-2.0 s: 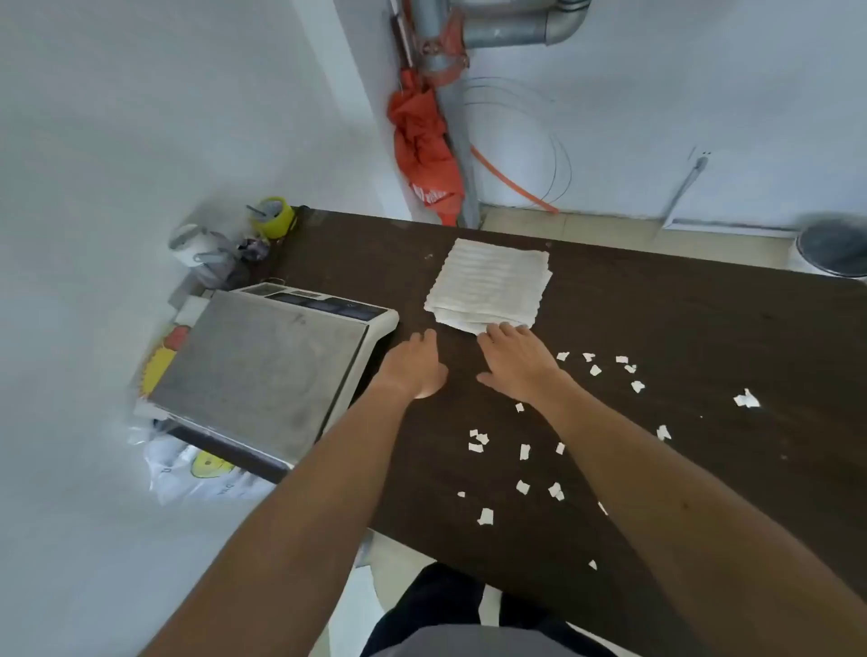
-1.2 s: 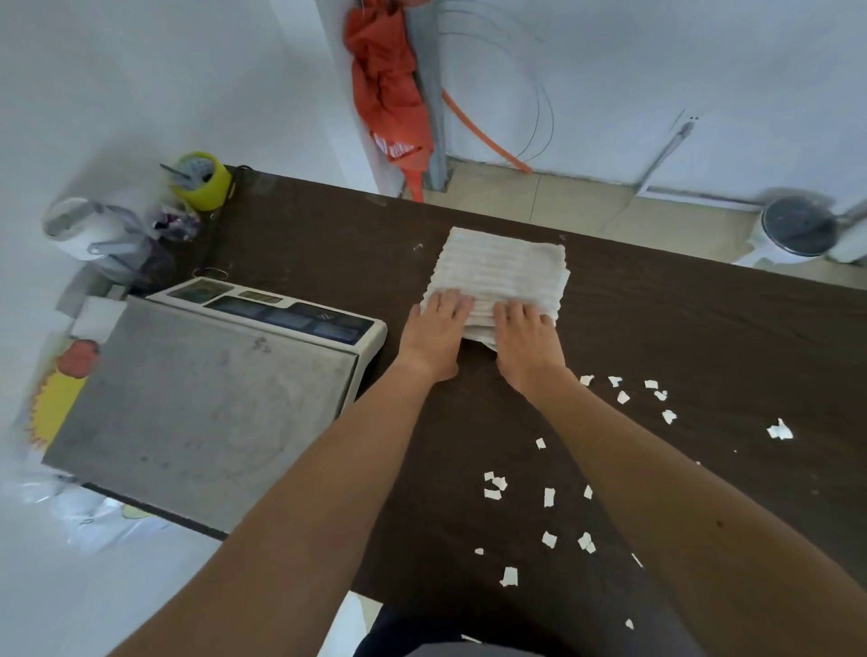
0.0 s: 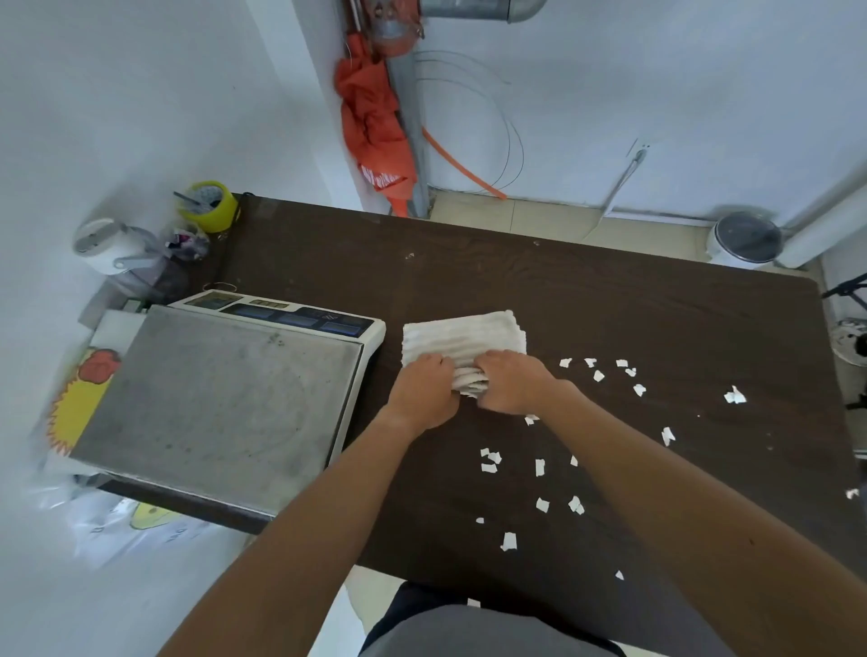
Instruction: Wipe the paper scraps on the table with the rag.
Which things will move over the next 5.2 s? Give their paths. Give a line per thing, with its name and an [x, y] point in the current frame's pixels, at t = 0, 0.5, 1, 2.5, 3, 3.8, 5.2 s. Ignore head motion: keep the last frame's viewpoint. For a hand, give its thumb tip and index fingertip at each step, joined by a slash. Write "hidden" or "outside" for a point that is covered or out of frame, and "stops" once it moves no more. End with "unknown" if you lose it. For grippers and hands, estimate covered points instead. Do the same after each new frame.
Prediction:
white rag: [463, 348] [451, 387] [447, 376] [429, 387] [412, 379] [407, 393] [475, 473]
white paper scraps: [561, 447] [561, 447] [561, 447] [561, 447] [561, 447] [561, 447] [583, 434]
left hand: [448, 388]/[445, 377] [445, 396]/[441, 392] [427, 385]/[416, 356] [438, 398]/[411, 390] [425, 389]/[385, 383] [403, 403]/[382, 400] [483, 494]/[447, 486]
right hand: [479, 396]/[480, 377] [495, 387]/[486, 367] [467, 362]/[475, 327] [468, 374]/[475, 384] [442, 360]/[444, 370] [431, 382]/[402, 355] [504, 450]/[472, 429]

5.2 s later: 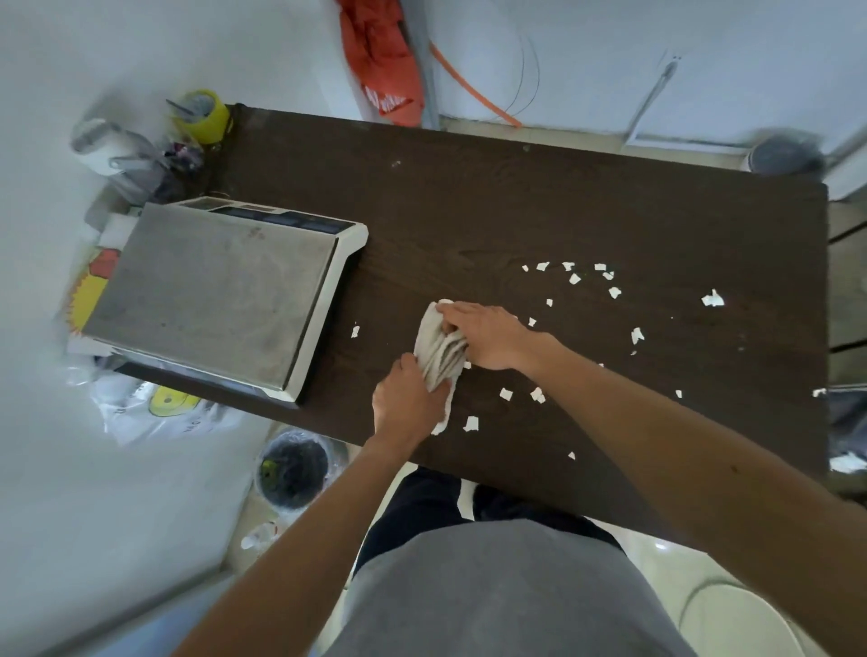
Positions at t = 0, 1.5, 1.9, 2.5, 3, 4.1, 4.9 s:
white rag: [440, 358] [411, 398] [475, 394] [564, 388] [535, 378] [484, 263] [556, 282]
white paper scraps: [558, 339] [545, 356] [583, 345] [616, 324] [617, 329] [603, 324] [622, 332]
left hand: [447, 377]/[416, 372] [423, 431]/[393, 404] [485, 425]/[459, 401] [576, 417]/[546, 388] [536, 396]/[521, 383] [484, 285]/[467, 271] [547, 305]/[535, 293]
right hand: [471, 341]/[444, 323] [427, 414]/[399, 373] [493, 406]/[467, 368] [578, 405]/[556, 365] [544, 390]/[526, 357] [489, 291]/[465, 248] [546, 316]/[531, 277]

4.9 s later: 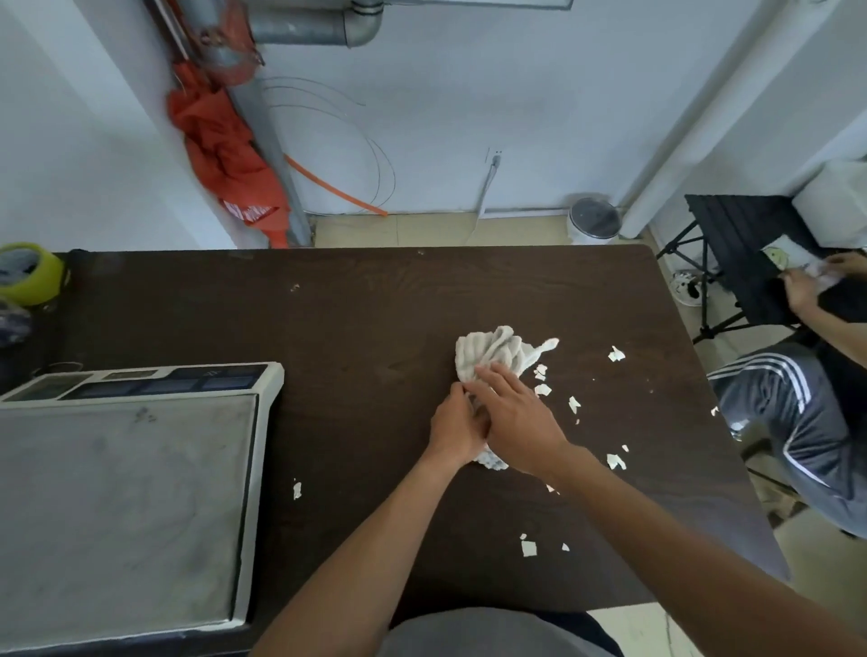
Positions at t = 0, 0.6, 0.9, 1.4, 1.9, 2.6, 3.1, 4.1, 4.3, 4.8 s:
white rag: [494, 379] [335, 349] [357, 322] [402, 293] [496, 295] [548, 363] [558, 407] [483, 373] [476, 367] [492, 325]
white paper scraps: [558, 405] [548, 456] [548, 456] [548, 456] [548, 456] [550, 451] [555, 461] [554, 477] stops
left hand: [493, 404]/[475, 392] [341, 385]/[319, 379] [356, 337]/[339, 338] [400, 303]/[383, 297] [482, 311]/[473, 287] [526, 377]/[526, 349] [530, 420]/[535, 391] [471, 381]/[463, 366] [463, 373]/[455, 361] [480, 331]/[469, 318]
right hand: [496, 416]/[469, 380] [346, 376]/[309, 352] [368, 322]/[338, 301] [424, 276]/[399, 259] [512, 305]/[505, 284] [565, 375]/[555, 358] [580, 420]/[576, 415] [507, 364]/[497, 339] [500, 352]/[479, 315] [515, 308]/[482, 289]

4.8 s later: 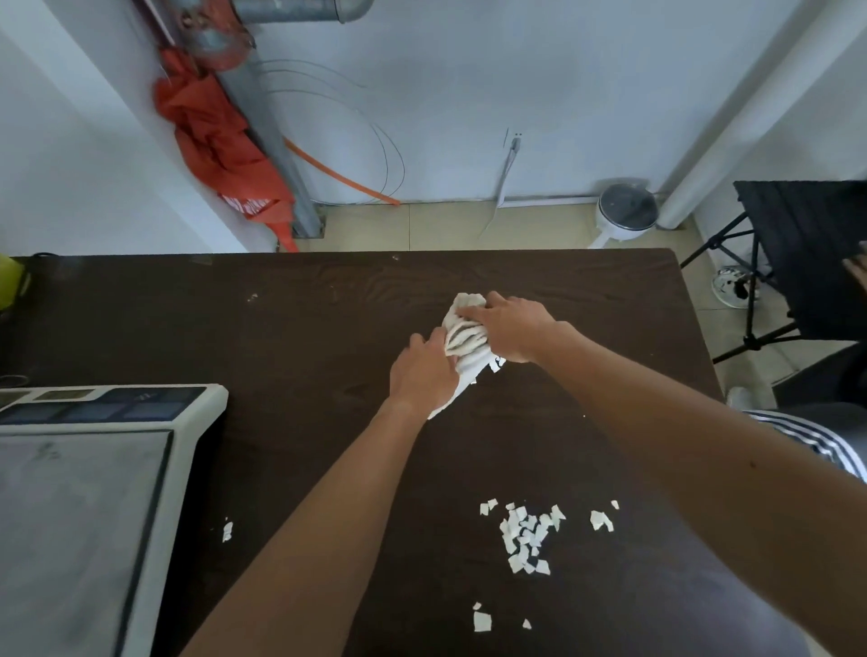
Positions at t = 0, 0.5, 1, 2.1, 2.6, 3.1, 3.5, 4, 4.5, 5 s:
white rag: [467, 347] [556, 295] [627, 310] [605, 498] [599, 514] [557, 409] [537, 347] [597, 279] [649, 310] [689, 437]
white paper scraps: [526, 535] [526, 535] [526, 535] [536, 540] [535, 540] [546, 544] stops
left hand: [452, 354]/[442, 337] [543, 301]/[530, 283] [597, 310]/[609, 281] [576, 483]/[601, 453] [569, 491]/[590, 463] [538, 402]/[521, 380] [526, 349]/[496, 346] [590, 275]/[558, 273] [642, 303]/[613, 284] [682, 431]/[651, 403]
right hand: [495, 328]/[459, 303] [586, 284]/[553, 258] [643, 316]/[645, 285] [601, 505]/[640, 473] [598, 529]/[629, 495] [581, 412]/[584, 382] [570, 339]/[546, 307] [630, 276]/[609, 240] [685, 320]/[680, 283] [731, 455]/[735, 409]

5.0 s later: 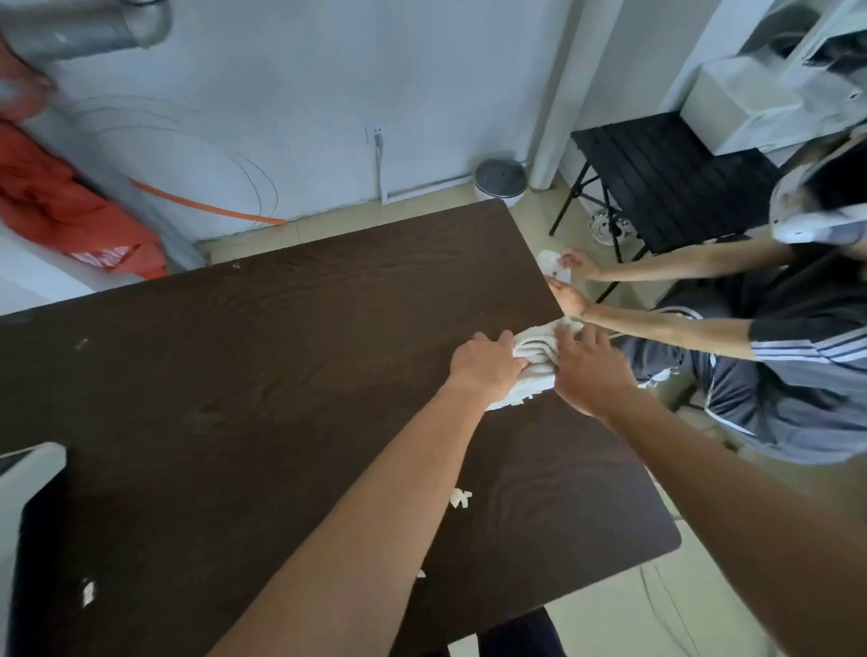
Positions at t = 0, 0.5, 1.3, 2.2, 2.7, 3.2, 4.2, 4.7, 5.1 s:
white rag: [535, 360] [555, 458] [468, 542] [582, 455] [615, 520] [534, 571] [401, 435] [372, 457] [400, 489]
white paper scraps: [459, 499] [459, 499] [410, 533] [391, 503] [391, 503] [391, 503] [381, 529] [378, 551] [405, 595]
left hand: [522, 356]/[499, 340] [535, 446]/[533, 420] [462, 494]/[486, 496] [566, 440]/[559, 410] [597, 486]/[613, 461] [524, 514]/[561, 521] [375, 423]/[369, 392] [348, 472]/[320, 441] [378, 512]/[350, 486]
right hand: [570, 365]/[568, 325] [569, 468]/[602, 461] [465, 545]/[504, 558] [613, 468]/[628, 448] [631, 543]/[662, 550] [535, 579]/[567, 599] [426, 440]/[439, 424] [407, 447]/[396, 420] [438, 484]/[417, 446]

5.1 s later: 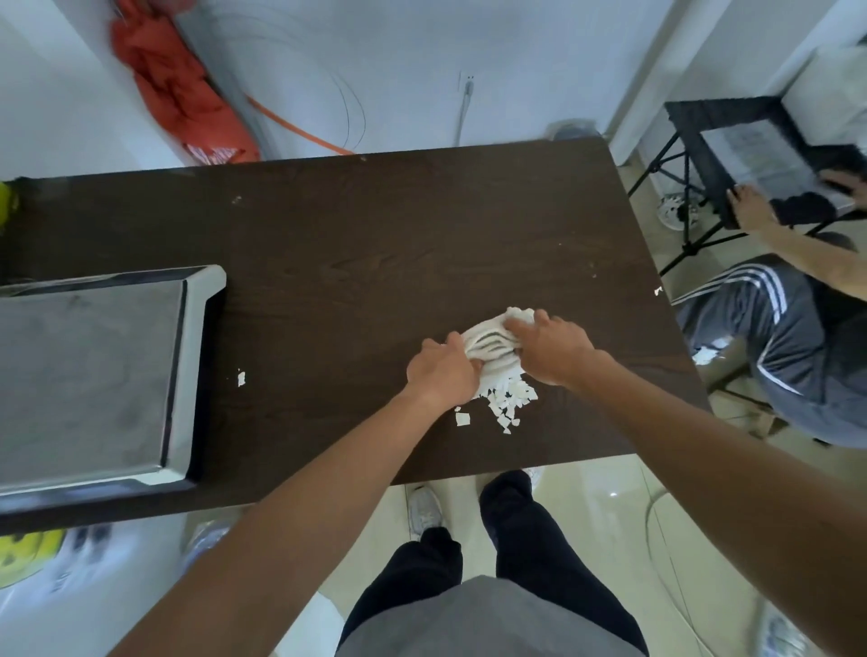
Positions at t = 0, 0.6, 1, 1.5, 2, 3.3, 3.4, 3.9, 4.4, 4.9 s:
white rag: [493, 348] [454, 328] [355, 352] [328, 414] [448, 402] [463, 321] [469, 317] [461, 310] [389, 325] [234, 413]
left hand: [476, 357]/[450, 341] [433, 333]/[411, 328] [344, 366]/[319, 377] [329, 436]/[303, 456] [452, 417]/[428, 440] [445, 336]/[427, 340] [448, 333]/[433, 341] [438, 327]/[419, 344] [369, 344]/[345, 356] [237, 442]/[217, 464]
right hand: [526, 348]/[509, 320] [475, 318]/[463, 295] [380, 326]/[353, 312] [344, 383]/[308, 377] [459, 370]/[421, 366] [493, 383]/[481, 380] [478, 375]/[480, 381] [479, 347]/[482, 362] [443, 356]/[439, 342] [303, 399]/[239, 368]

